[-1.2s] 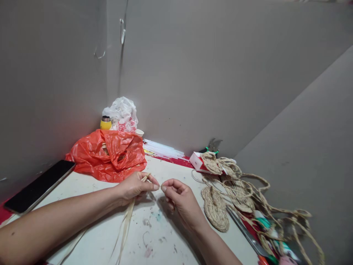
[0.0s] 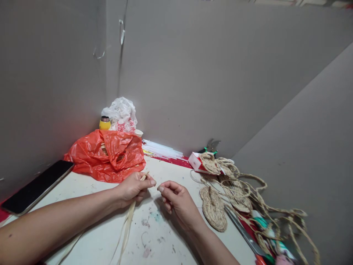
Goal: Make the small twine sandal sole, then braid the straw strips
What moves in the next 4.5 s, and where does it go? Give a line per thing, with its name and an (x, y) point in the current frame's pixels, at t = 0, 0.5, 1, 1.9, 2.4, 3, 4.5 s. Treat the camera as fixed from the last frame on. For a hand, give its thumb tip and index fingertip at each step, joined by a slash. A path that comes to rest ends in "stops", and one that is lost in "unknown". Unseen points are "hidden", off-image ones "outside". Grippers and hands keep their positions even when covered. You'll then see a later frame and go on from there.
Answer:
bunch of pale straw strips: (132, 207) (133, 206) (134, 207) (139, 198) (150, 176) (149, 178) (161, 182)
left hand: (158, 181)/(150, 183) (153, 173)/(154, 182) (154, 175)/(155, 183) (162, 178)/(159, 182) (160, 159)/(159, 160) (159, 166)/(157, 167) (160, 169)/(159, 169)
right hand: (158, 186)/(161, 190) (161, 185)/(164, 190) (167, 183)/(168, 187) (166, 168)/(168, 170) unknown

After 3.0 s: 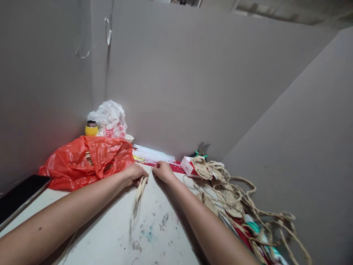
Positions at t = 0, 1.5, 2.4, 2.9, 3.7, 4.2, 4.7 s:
bunch of pale straw strips: (141, 188) (153, 194) (147, 193) (148, 191) (146, 189) (146, 189) (152, 198)
left hand: (151, 174)/(149, 176) (152, 178)/(151, 178) (156, 178)/(153, 179) (154, 179)/(154, 180) (153, 181)/(154, 182) (150, 181)/(152, 184) unknown
right hand: (152, 165)/(153, 164) (152, 181)/(155, 183) (152, 183)/(153, 183) (154, 186)/(154, 185) (150, 177)/(154, 182) (149, 180)/(152, 182) (150, 179)/(156, 181)

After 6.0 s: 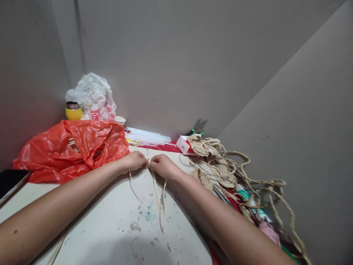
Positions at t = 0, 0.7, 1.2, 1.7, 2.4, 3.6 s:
bunch of pale straw strips: (153, 175) (151, 176) (147, 170) (141, 170) (142, 174) (149, 179)
left hand: (149, 163)/(145, 166) (147, 163)/(145, 167) (148, 165)/(145, 166) (148, 163)/(143, 164) (145, 169)/(142, 173) (152, 170)/(150, 175)
right hand: (150, 165)/(150, 169) (152, 164)/(150, 169) (143, 179)/(146, 186) (145, 161)/(146, 166) (148, 165)/(149, 168) (149, 167)/(157, 167)

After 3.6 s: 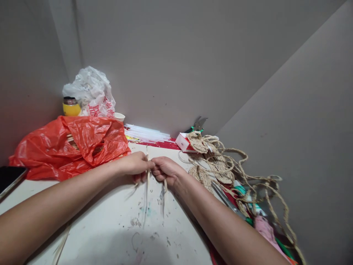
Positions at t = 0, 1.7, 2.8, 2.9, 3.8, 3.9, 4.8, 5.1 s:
bunch of pale straw strips: (148, 175) (143, 169) (140, 169) (140, 169) (148, 172) stops
left hand: (152, 167)/(149, 171) (148, 161)/(142, 163) (146, 163)/(144, 164) (145, 163)/(144, 166) (146, 160)/(147, 162) (147, 159)/(147, 163) (150, 165)/(145, 168) (150, 165)/(145, 168)

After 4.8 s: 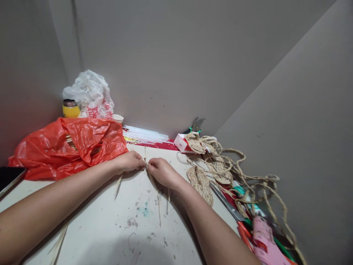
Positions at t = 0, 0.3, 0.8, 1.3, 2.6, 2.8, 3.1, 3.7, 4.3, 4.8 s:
bunch of pale straw strips: (148, 173) (148, 173) (143, 169) (145, 171) (143, 172) (144, 172) (143, 183) (145, 182) (149, 177) (149, 179)
left hand: (148, 165)/(143, 168) (148, 165)/(142, 168) (147, 164)/(139, 165) (150, 165)/(140, 163) (149, 167)/(145, 170) (146, 167)/(145, 171) (152, 172)/(153, 175) (154, 173)/(153, 173) (147, 163)/(145, 168) (149, 166)/(141, 169)
right hand: (148, 167)/(150, 172) (150, 167)/(150, 173) (145, 173)/(143, 179) (149, 157)/(150, 164) (146, 164)/(149, 171) (146, 166)/(149, 171) (148, 166)/(153, 168) (147, 166)/(152, 167) (147, 167)/(151, 169) (147, 171)/(150, 174)

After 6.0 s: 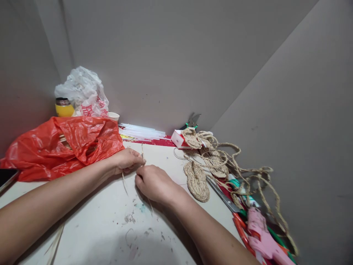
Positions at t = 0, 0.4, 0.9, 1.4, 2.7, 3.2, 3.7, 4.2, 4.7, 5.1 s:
bunch of pale straw strips: (141, 169) (144, 165) (142, 169) (140, 180) (144, 177) (144, 178) (141, 176) (140, 172) (139, 174) (143, 175)
left hand: (150, 161)/(140, 163) (147, 161)/(137, 159) (144, 165)/(141, 166) (147, 168)/(147, 171) (140, 162)/(138, 167) (140, 166)/(137, 169) (141, 167)/(136, 168) (145, 164)/(138, 164) (147, 169)/(137, 167) (145, 167)/(137, 168)
right hand: (140, 178)/(139, 185) (147, 154)/(148, 159) (143, 163)/(146, 169) (144, 163)/(148, 165) (142, 168)/(144, 172) (141, 172)/(143, 175) (142, 173)/(143, 178) (142, 162)/(146, 169) stops

